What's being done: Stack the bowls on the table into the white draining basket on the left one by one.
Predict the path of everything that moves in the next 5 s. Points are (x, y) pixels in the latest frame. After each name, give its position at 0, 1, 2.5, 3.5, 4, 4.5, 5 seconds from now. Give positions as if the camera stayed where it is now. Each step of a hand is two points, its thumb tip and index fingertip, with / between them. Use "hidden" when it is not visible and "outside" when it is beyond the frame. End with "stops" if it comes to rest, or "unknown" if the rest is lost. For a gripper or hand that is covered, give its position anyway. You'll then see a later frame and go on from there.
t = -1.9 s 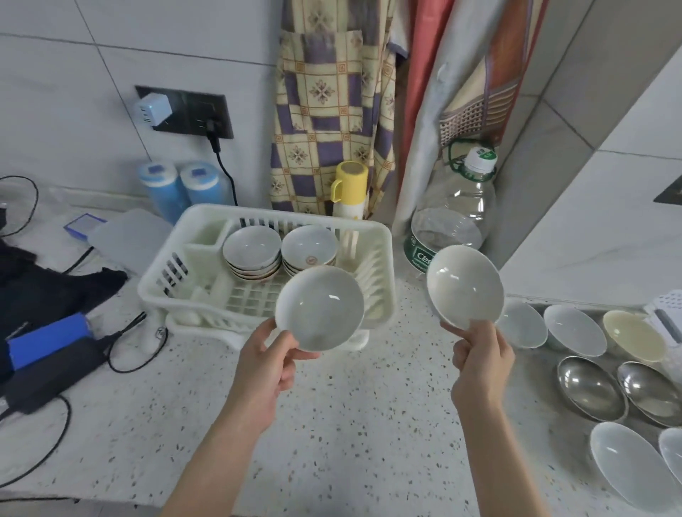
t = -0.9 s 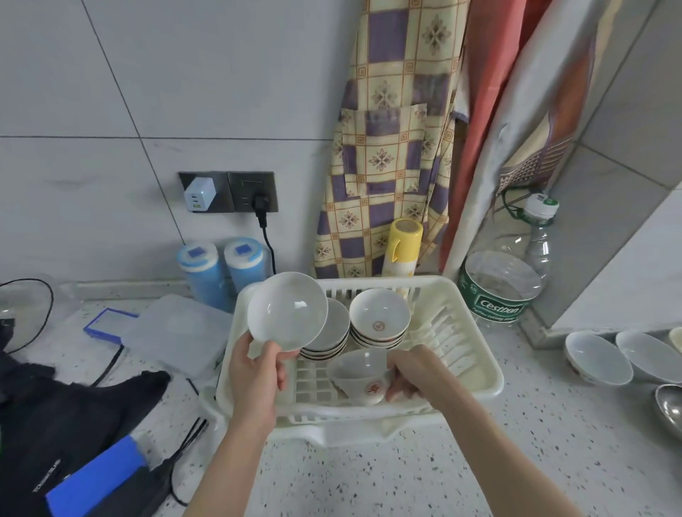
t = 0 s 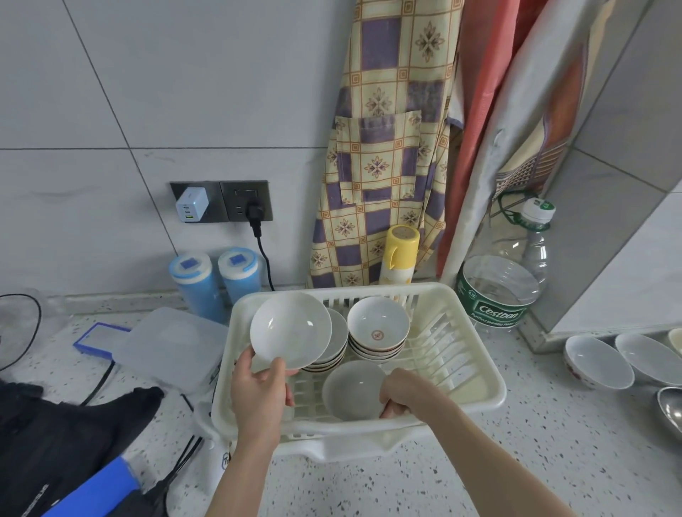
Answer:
white ceramic bowl: (291, 329) (335, 357) (359, 388) (358, 387) (357, 386) (354, 386) (351, 384)
left hand: (279, 364)/(268, 338) (304, 373)/(312, 356) (322, 386)/(330, 398) (348, 412)/(333, 388) (335, 397)/(334, 392) (328, 386)/(323, 395) (314, 383)/(317, 364)
right hand: (389, 399)/(389, 401) (391, 344)/(373, 357) (391, 381)/(385, 374) (373, 412)/(383, 376) (388, 383)/(386, 391) (388, 384)/(387, 391) (453, 386)/(439, 367)

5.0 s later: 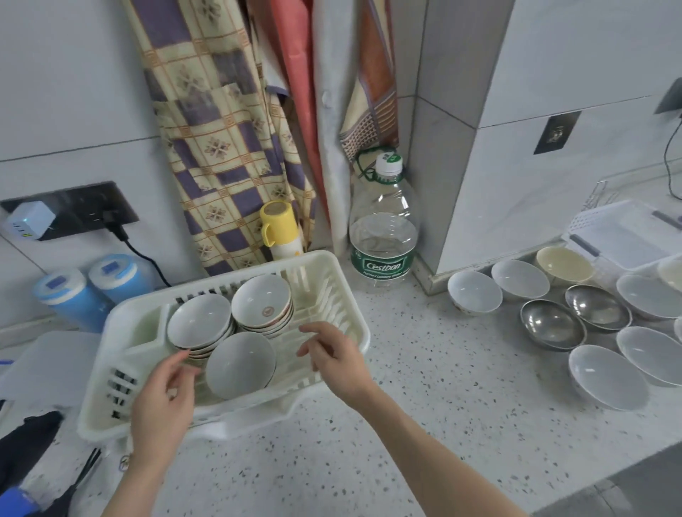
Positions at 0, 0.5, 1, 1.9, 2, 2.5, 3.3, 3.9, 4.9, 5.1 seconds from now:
white ceramic bowl: (607, 376) (607, 376) (607, 376) (582, 370) (577, 370) (531, 372) (300, 336) (154, 327) stops
white ceramic bowl: (652, 354) (652, 354) (652, 354) (652, 354) (654, 356) (639, 368) (414, 290) (266, 316) (257, 340) (256, 343)
left hand: (188, 372)/(190, 354) (419, 389)/(430, 378) (591, 379)/(555, 374) (565, 393)/(553, 374) (560, 393)/(548, 373) (513, 398)/(504, 375) (285, 377)/(288, 352) (146, 364)/(139, 348) (139, 364)/(143, 348) (143, 363)/(145, 347)
right hand: (314, 345)/(297, 331) (512, 346)/(499, 338) (669, 360)/(651, 346) (673, 374)/(664, 379) (670, 381)/(658, 379) (651, 400)/(636, 398) (433, 322)/(425, 323) (291, 328)/(291, 342) (280, 347)/(279, 325) (280, 350)/(279, 326)

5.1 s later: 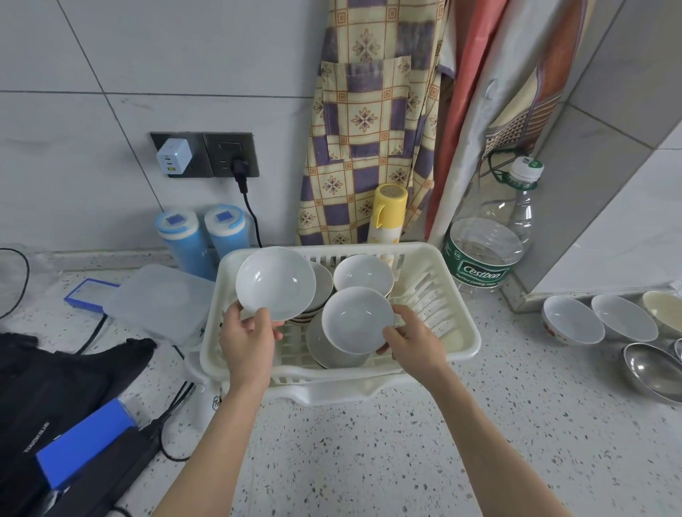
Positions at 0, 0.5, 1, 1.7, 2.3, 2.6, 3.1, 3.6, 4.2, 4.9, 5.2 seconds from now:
white ceramic bowl: (276, 282) (279, 285) (283, 287) (302, 298) (348, 328) (346, 331) (342, 334) stops
white ceramic bowl: (358, 320) (349, 333) (345, 337) (341, 340) hidden hidden hidden hidden hidden hidden hidden
left hand: (263, 314)/(259, 299) (265, 314)/(263, 298) (266, 315)/(266, 301) (277, 319)/(283, 308) (324, 336)/(328, 323) (318, 335)/(319, 330) (315, 337)/(313, 328) (310, 335)/(308, 325) (310, 329)/(303, 320) (304, 330)/(306, 338) (308, 322)/(302, 321)
right hand: (387, 332)/(383, 308) (379, 338)/(372, 316) (374, 337)/(367, 317) (371, 323)/(374, 312) (377, 328)/(372, 326) (376, 330)/(372, 316) (371, 326)/(370, 332) (370, 328)/(366, 309) (375, 319)/(377, 348) (377, 336)/(372, 354) (378, 320)/(379, 348)

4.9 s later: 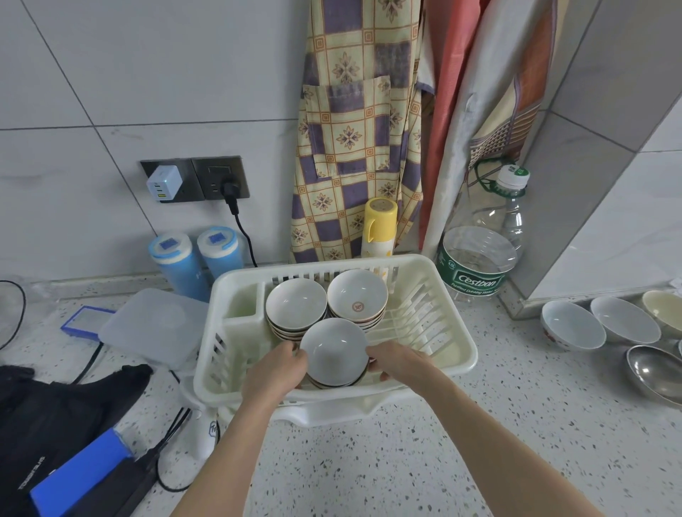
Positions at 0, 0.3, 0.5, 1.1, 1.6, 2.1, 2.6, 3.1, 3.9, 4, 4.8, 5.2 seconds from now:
white ceramic bowl: (335, 352) (335, 351) (350, 354) stops
white bowl with red flower pattern: (572, 325) (572, 325) (572, 325) (572, 325) (572, 325) (574, 324) (563, 327) (567, 330) (500, 349) (481, 353) (321, 358) (321, 346)
small white ceramic bowl: (626, 321) (626, 321) (626, 321) (626, 321) (626, 321) (626, 321) (627, 319) (622, 317) (583, 322) (563, 313) (411, 339) (400, 342)
left hand: (299, 350)/(301, 358) (302, 341)/(297, 340) (296, 339)/(286, 328) (471, 391)/(490, 381) (585, 361)/(563, 360) (571, 345)/(574, 345) (559, 352)/(561, 350) (566, 358)/(561, 353) (506, 388)/(503, 377) (484, 396)/(484, 386) (313, 399)/(320, 389) (309, 383)/(317, 377)
right hand: (373, 352)/(369, 370) (373, 336)/(376, 365) (376, 335)/(374, 353) (550, 361)/(537, 356) outside outside (666, 337)/(667, 345) (658, 338)/(652, 340) (626, 341)/(620, 353) (606, 334)/(602, 345) (448, 337)/(446, 352) (431, 339)/(437, 346)

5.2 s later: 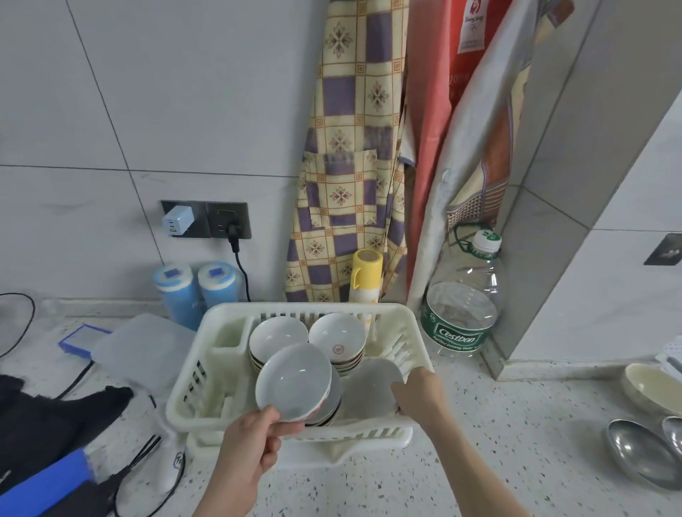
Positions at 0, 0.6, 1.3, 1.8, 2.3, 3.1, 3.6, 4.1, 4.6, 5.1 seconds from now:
white bowl with red flower pattern: (293, 382) (301, 380) (301, 380) (300, 379) (312, 376) (377, 378) (375, 387) (372, 389) stops
left hand: (276, 418)/(285, 413) (282, 411)/(293, 410) (286, 410)/(294, 408) (286, 410)/(294, 408) (293, 405)/(302, 401) (359, 389)/(351, 369) (369, 410)/(357, 382) (368, 412)/(353, 384) (373, 417)/(364, 395) (372, 414)/(364, 391)
right hand: (402, 388)/(406, 395) (404, 388)/(404, 379) (412, 394)/(407, 392) (408, 391)/(406, 392) (405, 376)/(399, 382) (413, 383)/(406, 376) (411, 389)/(409, 388) (409, 391)/(408, 393) (407, 387)/(403, 389) (398, 384)/(399, 394)

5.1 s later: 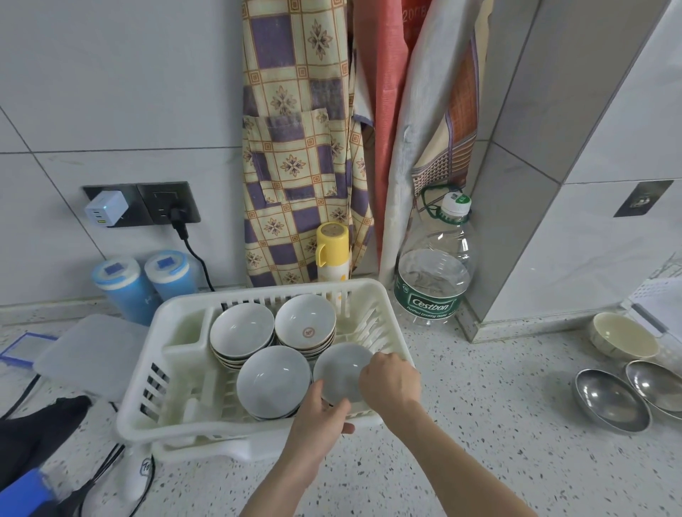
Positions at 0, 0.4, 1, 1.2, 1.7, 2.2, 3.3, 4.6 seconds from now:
white ceramic bowl: hidden hidden outside outside outside outside outside (579, 431)
left hand: (344, 400)/(335, 376) (342, 404)/(328, 377) (365, 394)/(366, 379) (393, 399)/(403, 390) (548, 467)/(558, 462) (674, 486)/(677, 491) outside (606, 469)/(591, 448)
right hand: (371, 362)/(373, 372) (375, 359)/(374, 360) (399, 369)/(388, 362) (459, 398)/(446, 393) (607, 431)/(591, 422) outside outside outside

